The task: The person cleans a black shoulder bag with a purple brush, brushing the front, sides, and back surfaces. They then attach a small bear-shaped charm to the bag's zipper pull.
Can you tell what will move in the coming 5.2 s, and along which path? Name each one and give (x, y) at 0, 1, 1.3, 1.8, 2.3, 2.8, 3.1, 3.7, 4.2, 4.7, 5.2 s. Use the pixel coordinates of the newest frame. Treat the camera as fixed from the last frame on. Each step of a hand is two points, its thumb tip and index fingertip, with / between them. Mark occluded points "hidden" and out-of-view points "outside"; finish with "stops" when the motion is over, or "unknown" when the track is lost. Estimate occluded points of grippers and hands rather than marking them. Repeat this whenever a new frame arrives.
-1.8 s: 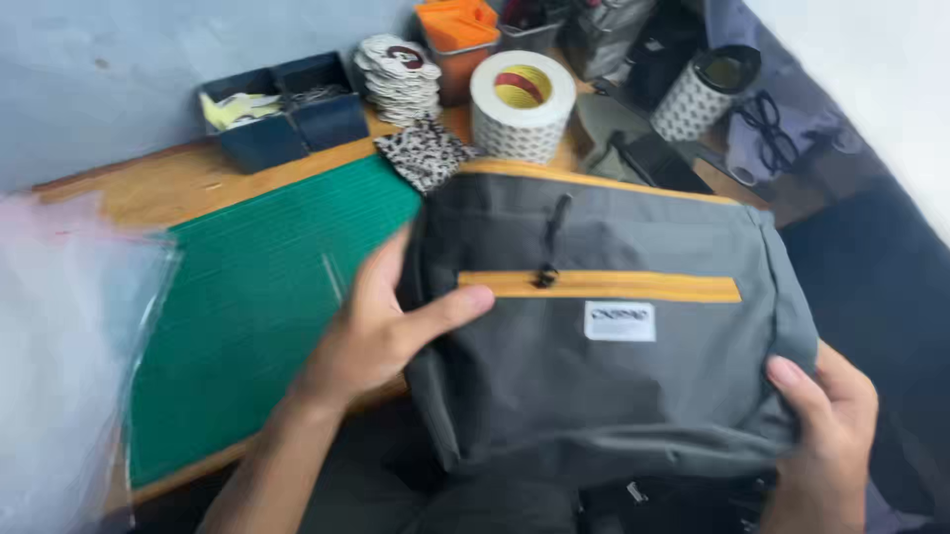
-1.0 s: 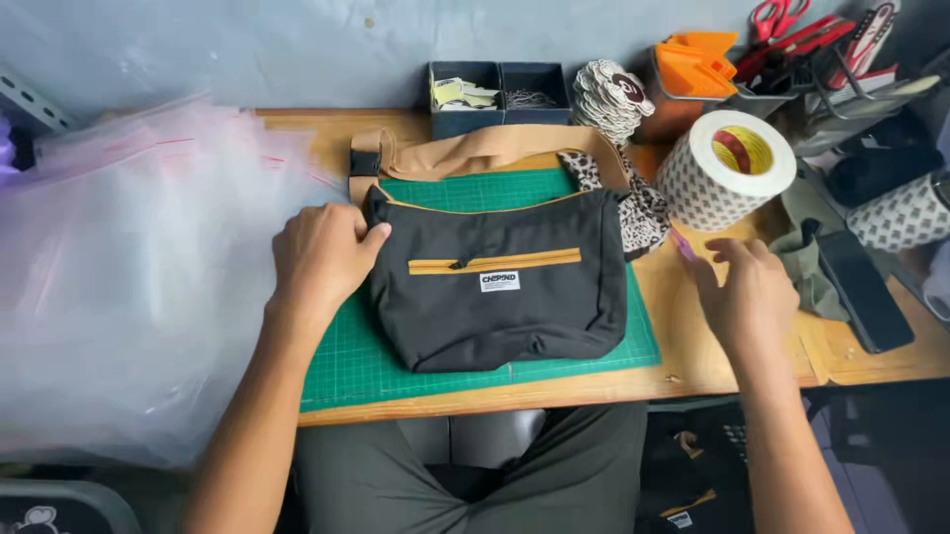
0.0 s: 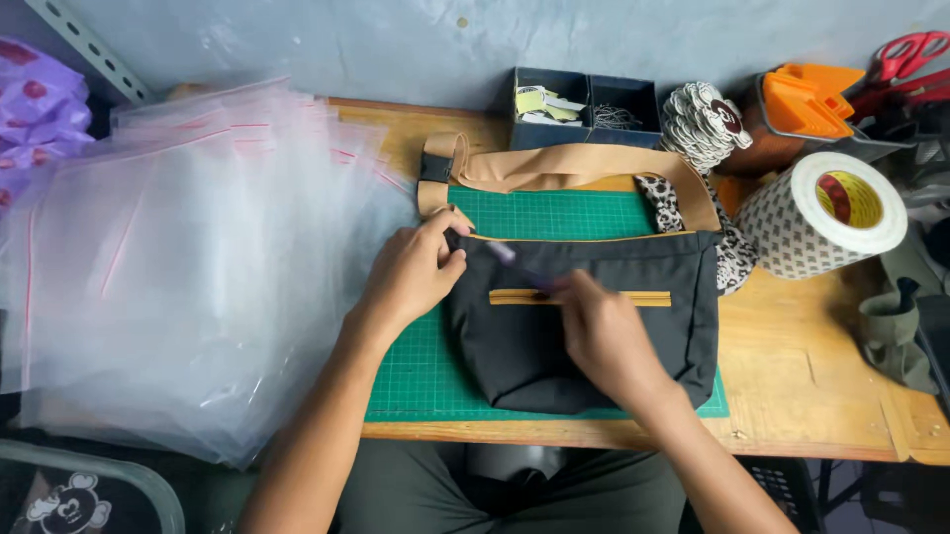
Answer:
black shoulder bag with tan strap: (582, 317) (597, 316) (583, 317) (578, 309) (575, 305) (572, 298) (570, 300) stops
purple toothbrush: (534, 276) (524, 269) (704, 265) (529, 357) (533, 352) (577, 326) (658, 256) (592, 264) (584, 380) (530, 351) (598, 380)
left hand: (458, 256)/(465, 236) (473, 270)/(479, 244) (465, 256)/(474, 235) (458, 231)/(473, 217) (460, 231)/(476, 215) (526, 384)/(521, 250) (522, 410)/(517, 249) (527, 410)/(515, 231) (520, 411)/(518, 244) (474, 420)/(518, 258) (507, 412)/(527, 259)
right hand: (567, 299)/(551, 292) (545, 304)/(541, 304) (729, 296)/(739, 291) (557, 335)/(559, 349) (563, 344)/(561, 345) (610, 342)/(608, 327) (687, 276)/(686, 272) (621, 276)/(621, 277) (619, 383)/(616, 383) (567, 352)/(566, 356) (633, 386)/(623, 382)

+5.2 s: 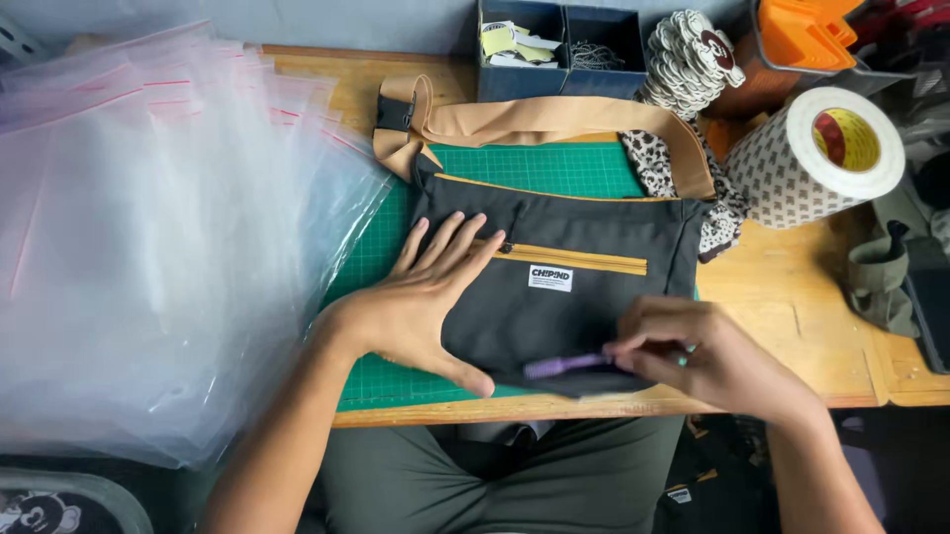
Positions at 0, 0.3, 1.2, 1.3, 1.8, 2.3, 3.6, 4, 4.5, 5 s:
black shoulder bag with tan strap: (552, 282) (553, 281) (532, 279) (533, 278) (531, 276) (533, 278) (529, 275) (521, 271) stops
purple toothbrush: (582, 360) (620, 350) (644, 333) (651, 304) (645, 269) (612, 235) (638, 216) (639, 184) (649, 257) (690, 228)
left hand: (487, 399)/(502, 233) (496, 379)/(502, 237) (531, 416)/(541, 248) (533, 418)/(542, 246) (530, 420)/(537, 237) (534, 415)/(529, 230) (635, 377)/(592, 348) (595, 381)/(585, 371) (565, 317)/(558, 280) (557, 329)/(568, 272)
right hand: (619, 364)/(608, 360) (658, 352)/(649, 351) (688, 326)/(671, 331) (700, 305)/(683, 306) (696, 269)/(674, 269) (654, 246)/(639, 244) (665, 228)/(665, 195) (660, 205)/(671, 202) (671, 271)/(667, 272) (718, 253)/(722, 252)

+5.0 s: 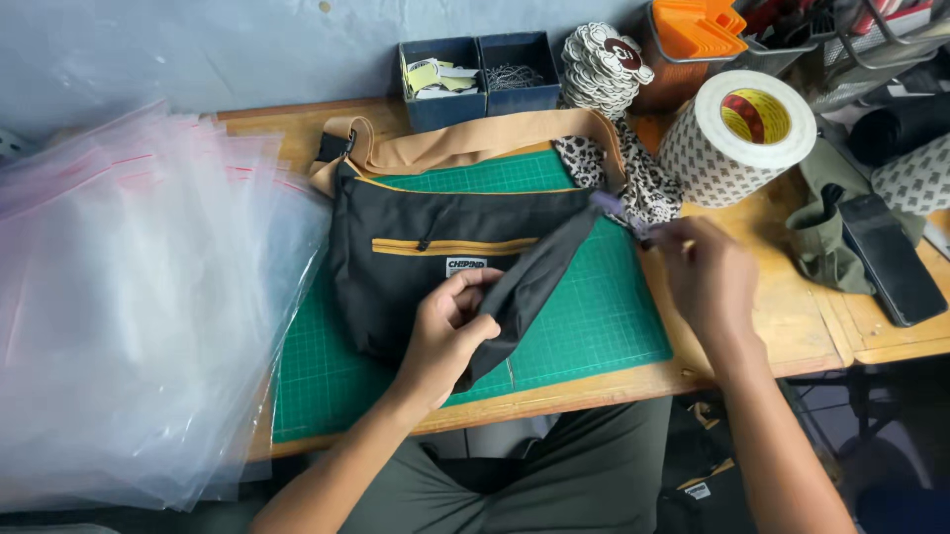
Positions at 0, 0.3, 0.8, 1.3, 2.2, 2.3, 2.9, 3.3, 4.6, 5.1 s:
black shoulder bag with tan strap: (460, 274) (465, 273) (459, 271) (460, 270) (456, 271) (453, 273) (467, 253) (478, 241) (487, 233) (492, 245)
purple toothbrush: (626, 218) (575, 258) (651, 182) (610, 136) (571, 236) (609, 202) (558, 349) (599, 289) (612, 275) (556, 279)
left hand: (502, 329)/(509, 275) (483, 329)/(494, 269) (466, 325)/(475, 260) (510, 310)/(510, 316) (492, 300)/(497, 313) (498, 299)/(501, 313) (549, 254)/(548, 267) (541, 280)/(542, 272) (506, 284)/(520, 279) (449, 247)/(424, 269)
right hand: (656, 238)/(659, 236) (598, 283)/(599, 278) (634, 179)/(605, 199) (597, 167)/(619, 173) (593, 242)/(595, 258) (625, 213)/(634, 220) (592, 346)/(595, 349) (586, 324)/(599, 289) (629, 289)/(637, 289) (559, 302)/(560, 285)

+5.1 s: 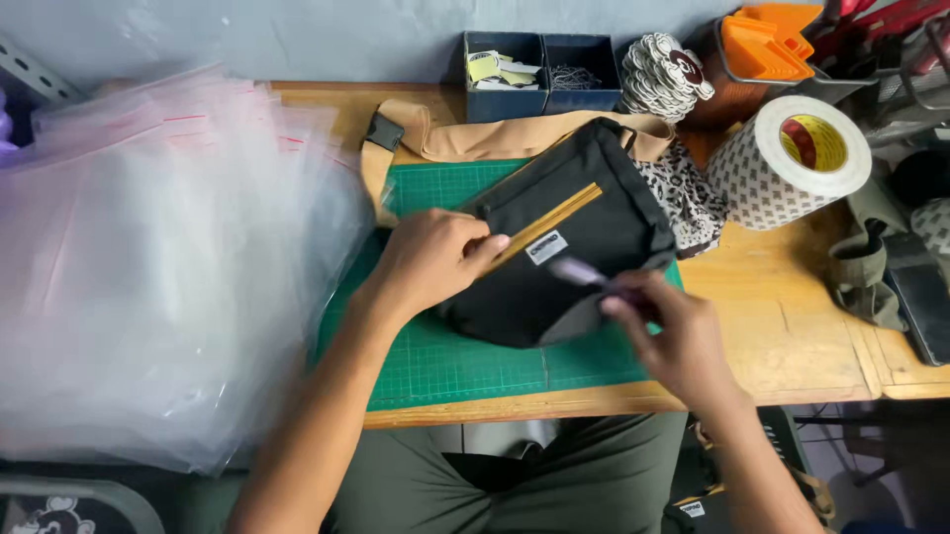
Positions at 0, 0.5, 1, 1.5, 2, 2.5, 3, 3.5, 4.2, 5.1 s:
black shoulder bag with tan strap: (546, 243) (595, 241) (605, 238) (615, 227) (599, 220) (598, 221) (589, 227) (583, 170) (568, 281) (548, 264)
purple toothbrush: (603, 283) (691, 176) (538, 332) (553, 289) (524, 308) (516, 327) (618, 213) (620, 143) (686, 256) (500, 200)
left hand: (502, 241)/(473, 260) (538, 293)/(527, 298) (529, 258)/(547, 298) (556, 282)/(552, 274) (540, 231)/(548, 216) (534, 228)/(541, 216) (525, 231)/(532, 229) (441, 143)/(401, 145) (513, 220)/(478, 223) (429, 204)/(416, 175)
right hand: (603, 307)/(606, 290) (696, 212)/(704, 198) (572, 341)/(574, 344) (574, 297)/(582, 299) (548, 315)/(557, 323) (546, 327)/(557, 335) (612, 231)/(629, 213) (619, 146)/(653, 132) (666, 287)/(709, 311) (536, 213)/(533, 211)

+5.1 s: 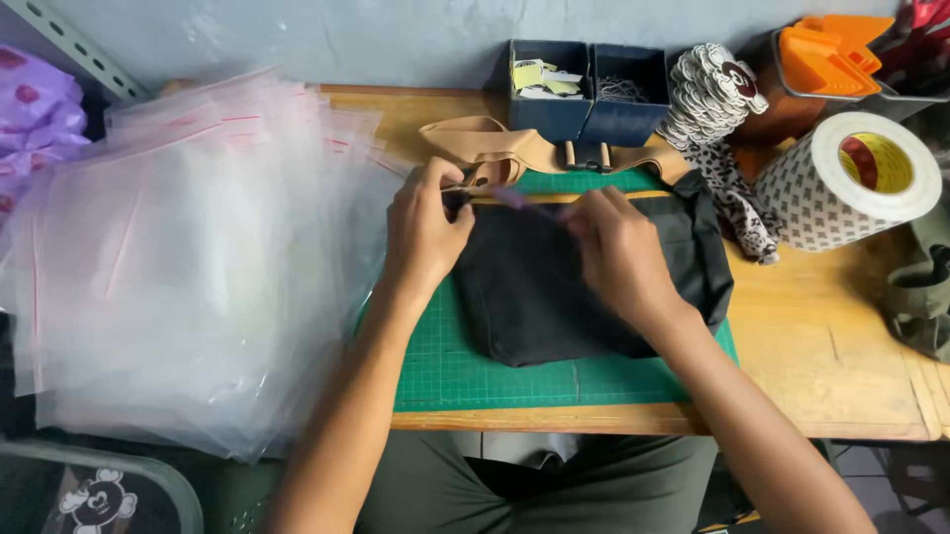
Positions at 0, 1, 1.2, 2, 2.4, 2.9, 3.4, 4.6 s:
purple toothbrush: (537, 209) (674, 257) (567, 258) (556, 190) (531, 228) (518, 220) (500, 223) (670, 302)
left hand: (465, 209)/(455, 180) (457, 222)/(436, 185) (450, 213)/(445, 212) (453, 218)/(459, 186) (463, 217)/(469, 197) (447, 206)/(447, 202) (441, 211)/(454, 201) (466, 221)/(462, 206)
right hand: (573, 224)/(570, 221) (719, 275)/(708, 269) (610, 262)/(604, 261) (587, 201)/(585, 193) (568, 237)/(563, 226) (557, 235)/(548, 228) (540, 235)/(532, 231) (717, 340)/(697, 323)

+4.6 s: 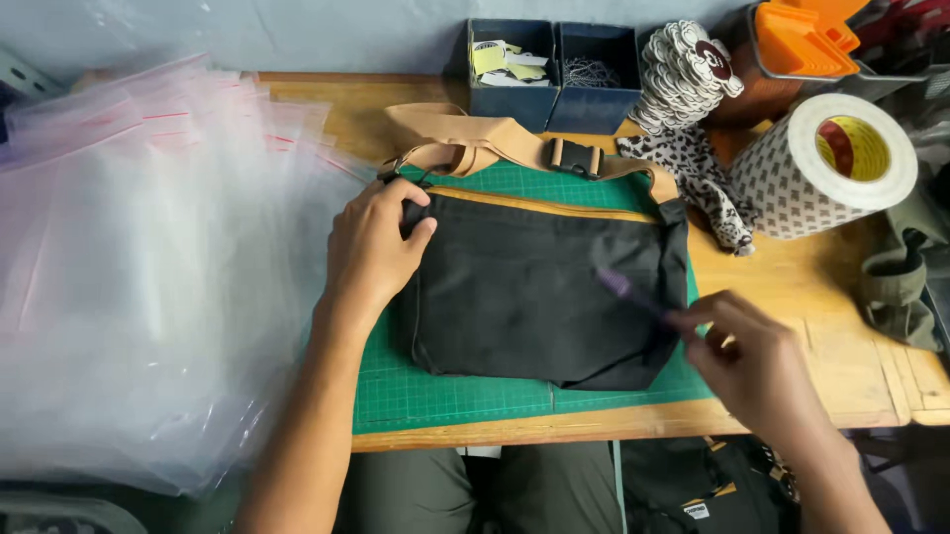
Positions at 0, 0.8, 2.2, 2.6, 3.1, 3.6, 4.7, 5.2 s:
black shoulder bag with tan strap: (543, 288) (550, 281) (546, 280) (543, 287) (539, 288) (539, 287) (538, 305) (538, 246)
purple toothbrush: (644, 301) (559, 312) (575, 326) (749, 221) (715, 246) (709, 242) (642, 281) (587, 263)
left hand: (427, 222)/(423, 205) (413, 215)/(425, 195) (411, 215)/(425, 195) (519, 307)/(528, 245) (514, 308)/(524, 247) (516, 307)/(524, 245) (527, 373)/(510, 370) (510, 262)/(518, 260)
right hand: (692, 340)/(672, 323) (617, 329)/(600, 324) (624, 318)/(604, 320) (789, 242)/(769, 233) (762, 268)/(750, 255) (749, 268)/(739, 264) (688, 305)/(673, 303) (615, 302)/(618, 326)

